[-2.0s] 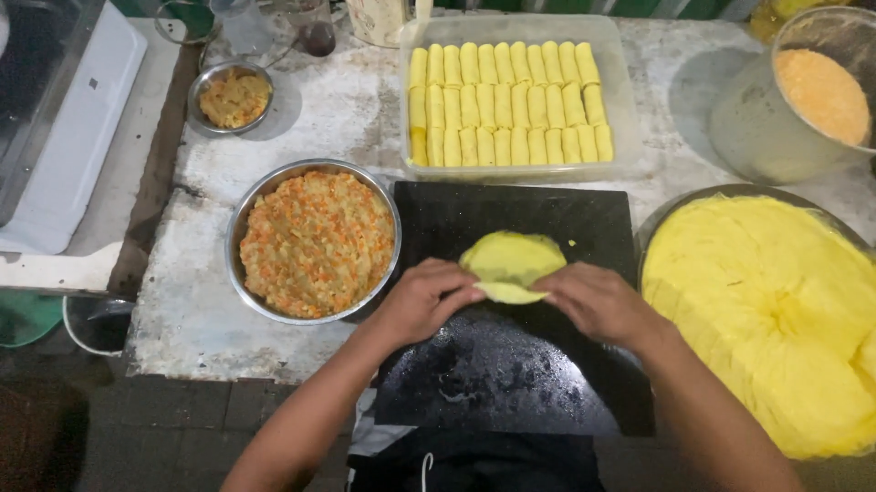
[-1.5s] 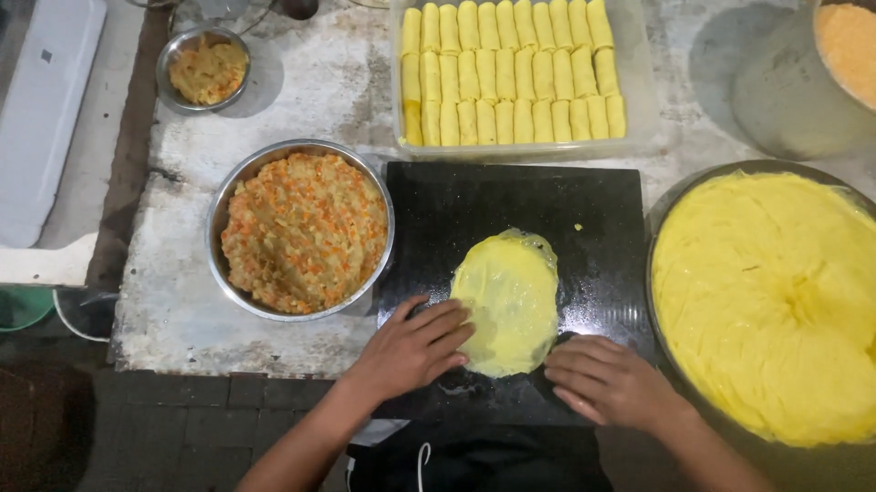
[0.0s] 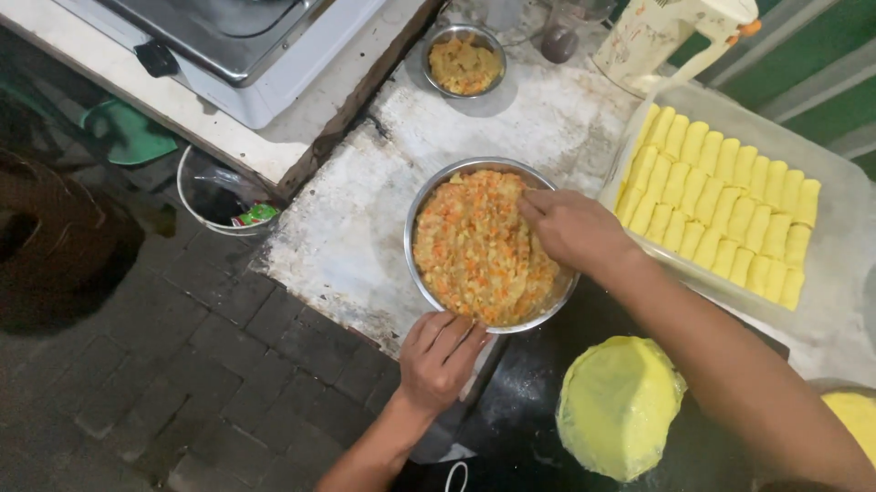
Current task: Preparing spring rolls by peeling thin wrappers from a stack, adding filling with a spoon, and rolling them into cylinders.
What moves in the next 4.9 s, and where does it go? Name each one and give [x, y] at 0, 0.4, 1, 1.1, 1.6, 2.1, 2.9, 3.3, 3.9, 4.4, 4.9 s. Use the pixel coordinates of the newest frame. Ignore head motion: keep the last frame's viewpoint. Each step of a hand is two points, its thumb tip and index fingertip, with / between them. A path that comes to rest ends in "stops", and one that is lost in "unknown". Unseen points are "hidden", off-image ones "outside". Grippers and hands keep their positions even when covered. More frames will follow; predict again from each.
thin yellow wrapper: [620, 407] [620, 407] [620, 407] [620, 407] [620, 407] [620, 407] [620, 407] [620, 407] [620, 407] [619, 392] [627, 390]
portion of vegetable filling: hidden hidden [525, 301] [549, 295] [619, 430] [619, 437] [620, 441] [610, 433] [610, 433] [610, 433] [626, 429]
left hand: [493, 335]/[483, 329] [491, 328]/[482, 327] [497, 335]/[484, 328] [503, 339]/[486, 327] [625, 443]/[639, 436] [616, 446]/[625, 435] [603, 445]/[617, 430] [588, 421]/[596, 417] [576, 439]/[572, 436] [619, 466]/[605, 455] [637, 447]/[636, 440]
right hand: [538, 222]/[522, 200] [548, 252]/[556, 254] [540, 307]/[518, 298] [572, 296]/[546, 283] [613, 444]/[599, 426] [617, 459]/[635, 439] [634, 477]/[649, 459] [766, 425]/[757, 405] [651, 436]/[646, 422] [624, 460]/[638, 462] [632, 456]/[644, 451]

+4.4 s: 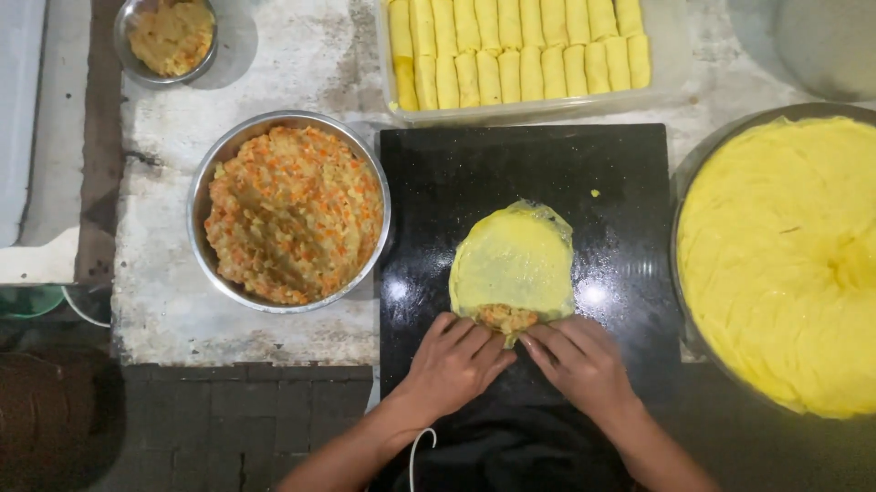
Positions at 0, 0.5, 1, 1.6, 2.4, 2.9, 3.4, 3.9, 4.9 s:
thin yellow wrapper: [512, 271] [513, 266] [518, 260] [513, 259] [513, 262] [516, 257] [516, 253] [522, 252] [523, 243]
left hand: [514, 349]/[496, 347] [512, 327]/[508, 321] [497, 284]/[494, 272] [503, 310]/[504, 290] [477, 306]/[476, 295] [490, 321]/[505, 310] [500, 320]/[519, 293] [504, 273]/[509, 241] [510, 294]/[511, 272]
right hand: [523, 338]/[533, 335] [527, 331]/[533, 322] [543, 296]/[555, 281] [512, 323]/[519, 280] [542, 322]/[543, 310] [522, 331]/[518, 310] [526, 312]/[522, 290] [549, 270]/[558, 241] [535, 267]/[539, 259]

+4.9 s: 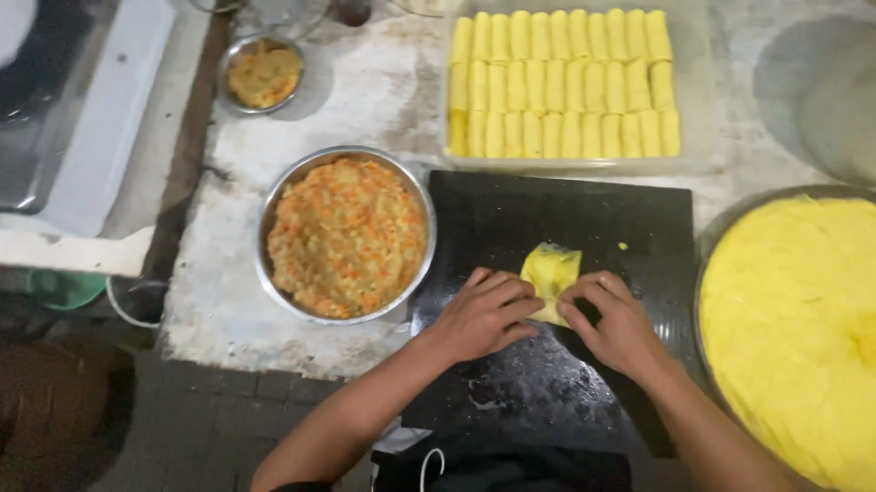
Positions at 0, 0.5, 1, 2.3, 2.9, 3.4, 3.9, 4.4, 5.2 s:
thin yellow wrapper: [550, 284] [555, 275] [558, 267] [559, 251] [549, 335] [545, 273] [466, 19] [459, 27] [460, 37]
left hand: [538, 330]/[540, 308] [541, 287]/[537, 281] [548, 280]/[551, 264] [555, 255]/[558, 232] [537, 335]/[551, 304] [479, 332]/[476, 290] [494, 339]/[495, 300] [481, 317]/[490, 298] [499, 332]/[492, 304]
right hand: [562, 307]/[566, 300] [562, 308]/[563, 294] [572, 274]/[572, 261] [561, 264]/[559, 244] [549, 358]/[541, 305] [521, 292]/[517, 278] [459, 22]/[464, 20] [459, 21]/[471, 9] [455, 99]/[457, 61]

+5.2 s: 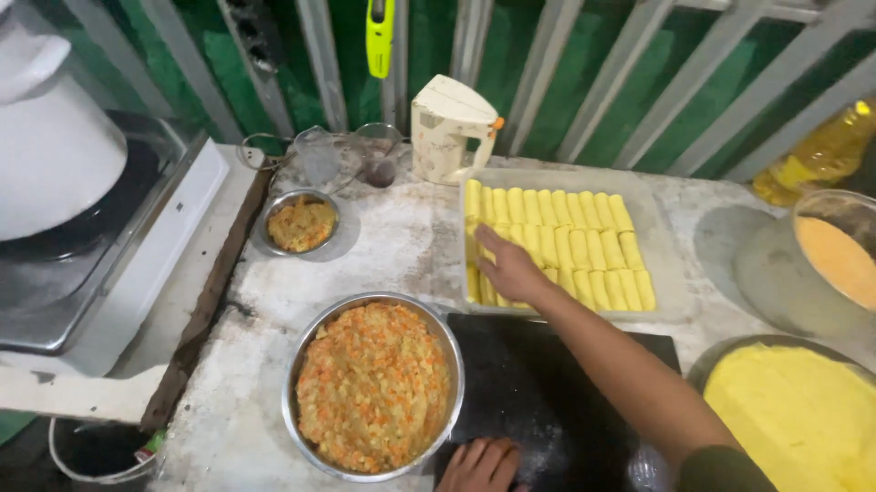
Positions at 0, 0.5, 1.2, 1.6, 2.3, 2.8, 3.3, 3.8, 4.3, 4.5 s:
thin yellow wrapper: hidden hidden hidden hidden outside outside outside outside [813, 447] outside
left hand: [529, 481]/[518, 448] [644, 482]/[649, 467] outside outside outside outside outside outside outside [818, 484]/[814, 475]
right hand: [477, 257]/[477, 227] outside outside outside outside outside outside outside [835, 468]/[822, 394] [736, 469]/[716, 444]

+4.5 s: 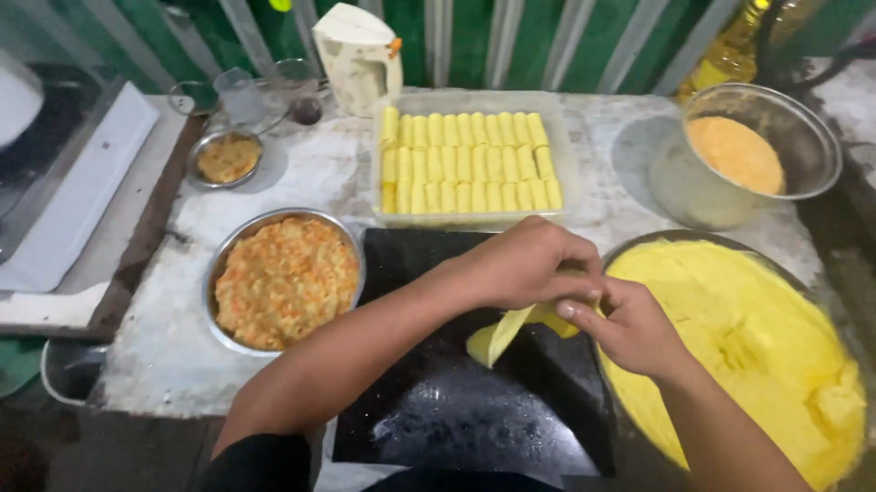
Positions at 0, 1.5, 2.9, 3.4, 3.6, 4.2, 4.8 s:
thin yellow wrapper: [517, 328] [457, 322] [458, 344] stops
left hand: [595, 293]/[597, 289] [430, 357]/[437, 346] [387, 332]/[390, 340] [405, 391]/[413, 366] [387, 380]/[386, 369] [258, 346]/[256, 348] [269, 351]/[263, 349]
right hand: [568, 311]/[554, 293] [512, 333]/[498, 328] [445, 365]/[433, 357] [458, 393]/[444, 370] [461, 357]/[457, 348] [291, 281]/[277, 276] [300, 323]/[319, 315]

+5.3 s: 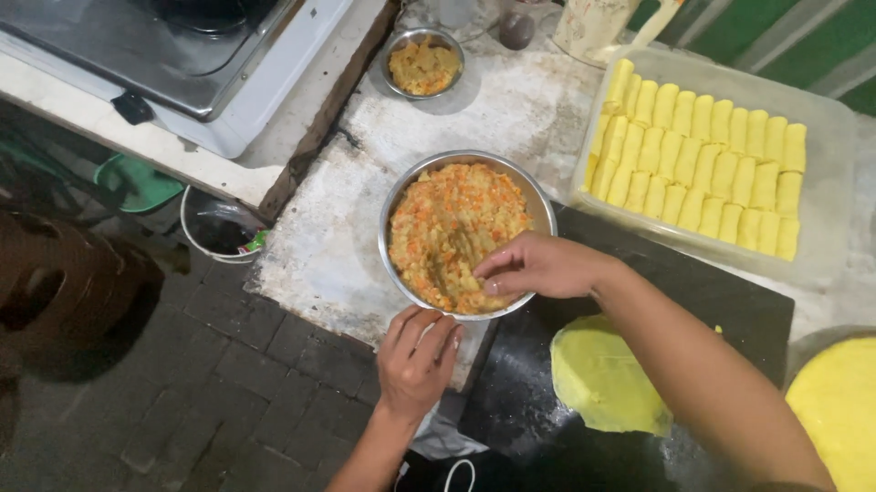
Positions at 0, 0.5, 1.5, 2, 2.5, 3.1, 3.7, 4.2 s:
thin yellow wrapper: [609, 376] [609, 376] [609, 376] [609, 376] [609, 376] [609, 376] [614, 366] [619, 361]
portion of vegetable filling: [485, 283] [622, 393] [626, 404] [632, 409] [620, 402] [610, 399] [615, 393] hidden
left hand: [462, 329]/[453, 320] [618, 397]/[637, 385] [613, 404]/[623, 399] [627, 413]/[634, 411] [601, 410]/[613, 398] [589, 420]/[591, 411] [592, 416]/[595, 407] [616, 386]/[612, 383]
right hand: [486, 290]/[473, 278] [643, 416]/[608, 381] [609, 434]/[625, 401] [631, 427]/[643, 411] [630, 429]/[636, 408] [627, 442]/[640, 425] [615, 419]/[625, 415] [624, 406]/[625, 395]

